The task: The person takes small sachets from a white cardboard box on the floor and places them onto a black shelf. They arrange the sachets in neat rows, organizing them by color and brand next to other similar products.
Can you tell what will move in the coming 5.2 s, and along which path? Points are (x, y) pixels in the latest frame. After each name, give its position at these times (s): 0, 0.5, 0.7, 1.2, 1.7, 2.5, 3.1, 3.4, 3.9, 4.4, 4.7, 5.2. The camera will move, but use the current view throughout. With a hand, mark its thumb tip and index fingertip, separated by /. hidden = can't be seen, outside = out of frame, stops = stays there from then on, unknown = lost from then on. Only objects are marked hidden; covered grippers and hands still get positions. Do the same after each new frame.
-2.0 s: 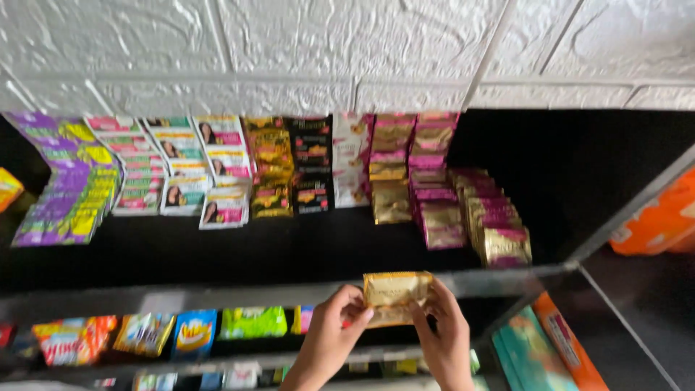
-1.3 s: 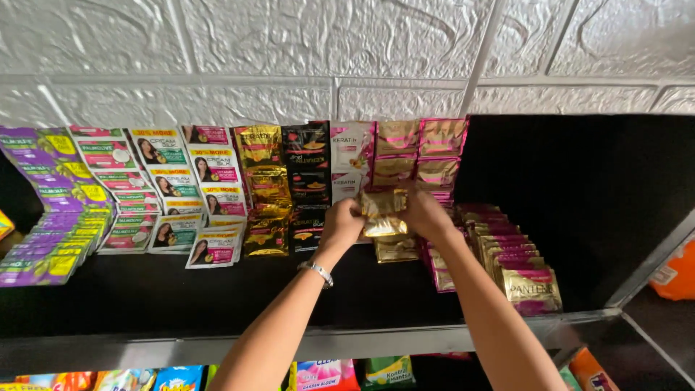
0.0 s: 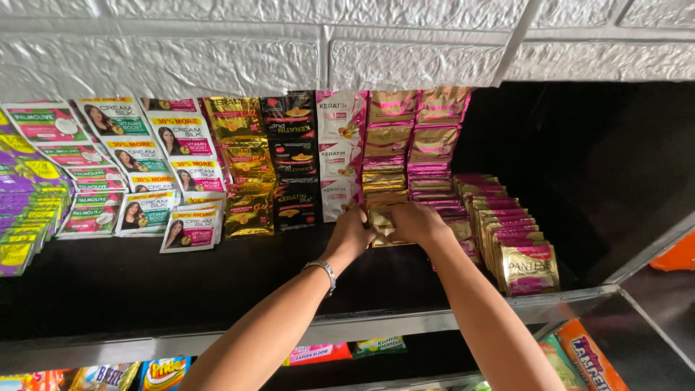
gold sachet: hidden hidden hidden hidden hidden outside outside outside outside outside outside (396, 209)
left hand: (378, 231)/(364, 225) (368, 238)/(355, 218) outside/(267, 350) outside outside outside outside outside outside outside outside (371, 217)/(362, 215)
right hand: (391, 242)/(392, 220) (409, 237)/(417, 235) (342, 371)/(346, 370) outside outside outside outside outside outside outside outside/(423, 378) (428, 212)/(430, 202)

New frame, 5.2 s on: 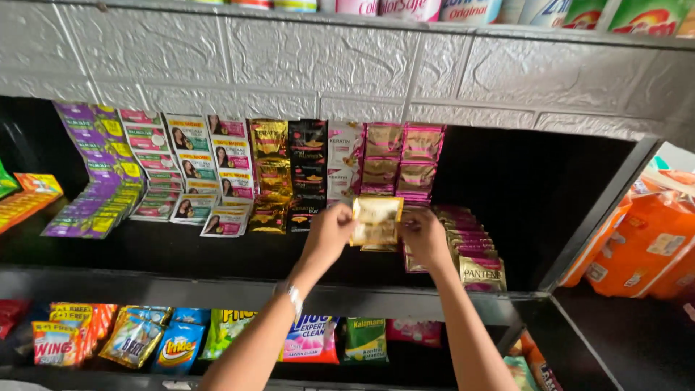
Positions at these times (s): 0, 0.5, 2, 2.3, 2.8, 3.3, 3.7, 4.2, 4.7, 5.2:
gold sachet: (377, 222) (380, 225) (376, 236) stops
left hand: (357, 224)/(351, 222) (362, 225)/(359, 223) (291, 286)/(289, 277) outside outside outside outside outside outside outside
right hand: (401, 227)/(403, 220) (396, 230)/(403, 222) (315, 257)/(316, 241) outside/(113, 368) outside outside outside outside outside outside

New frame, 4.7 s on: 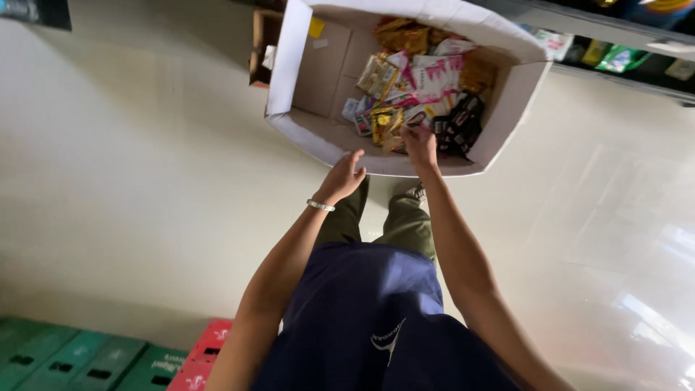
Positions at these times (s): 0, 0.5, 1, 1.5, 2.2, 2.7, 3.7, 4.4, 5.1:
gold sachet: (400, 140) (588, 222) outside outside outside outside outside outside hidden
left hand: (365, 168)/(362, 153) (573, 200)/(554, 198) outside outside outside unknown
right hand: (401, 131)/(403, 129) (633, 210)/(622, 202) outside outside outside unknown

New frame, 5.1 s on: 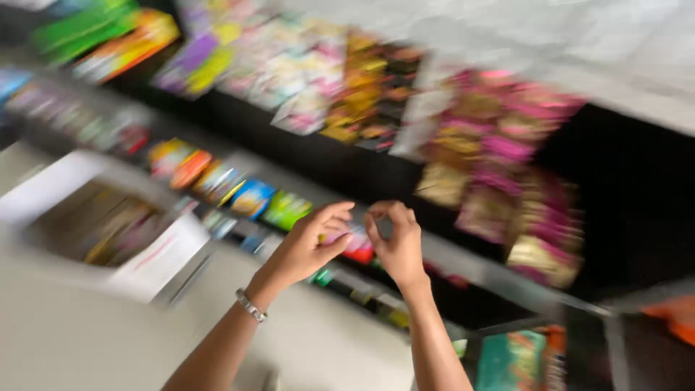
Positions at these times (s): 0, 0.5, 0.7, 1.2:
left hand: (352, 238)/(352, 206) (13, 349)/(6, 345) outside outside
right hand: (373, 217)/(379, 210) (104, 328)/(103, 321) (49, 335)/(50, 328) (94, 254)/(99, 256)

